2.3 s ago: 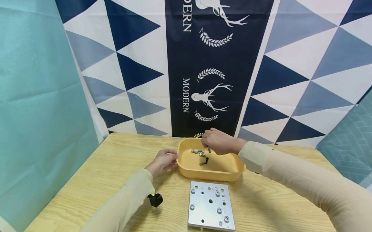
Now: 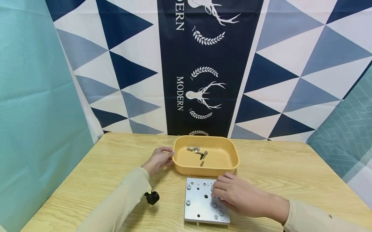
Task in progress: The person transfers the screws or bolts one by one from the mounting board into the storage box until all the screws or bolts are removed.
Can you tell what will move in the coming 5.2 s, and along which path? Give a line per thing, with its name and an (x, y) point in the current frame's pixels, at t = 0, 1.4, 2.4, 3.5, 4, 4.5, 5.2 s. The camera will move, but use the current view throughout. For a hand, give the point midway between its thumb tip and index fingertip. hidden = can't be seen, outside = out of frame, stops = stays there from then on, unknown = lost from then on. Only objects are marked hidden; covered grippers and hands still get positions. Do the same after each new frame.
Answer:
thick silver socket bolt: (221, 213) (220, 215) (221, 212) (218, 189) (219, 176) (219, 166) (218, 161)
right hand: (221, 201) (225, 214) (227, 211) (224, 186) (226, 174) (226, 165) (223, 160)

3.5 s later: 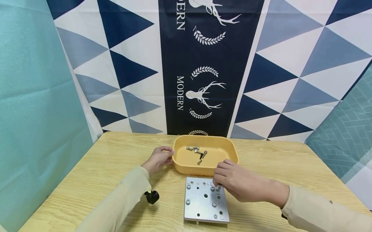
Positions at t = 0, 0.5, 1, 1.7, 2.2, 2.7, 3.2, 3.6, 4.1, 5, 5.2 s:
thick silver socket bolt: (219, 188) (219, 175) (220, 165) (219, 160) (217, 157) (214, 153) (208, 150) (205, 151) (203, 162) stops
right hand: (224, 185) (225, 173) (225, 165) (223, 160) (221, 157) (218, 152) (214, 148) (212, 147) (211, 153) (215, 180) (215, 190)

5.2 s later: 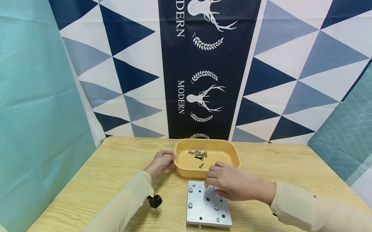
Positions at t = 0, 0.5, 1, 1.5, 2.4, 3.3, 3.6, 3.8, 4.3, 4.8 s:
right hand: (216, 191) (219, 211) (222, 221) (220, 223) (221, 223) (222, 201) (223, 194) (223, 187) (225, 167) (220, 154)

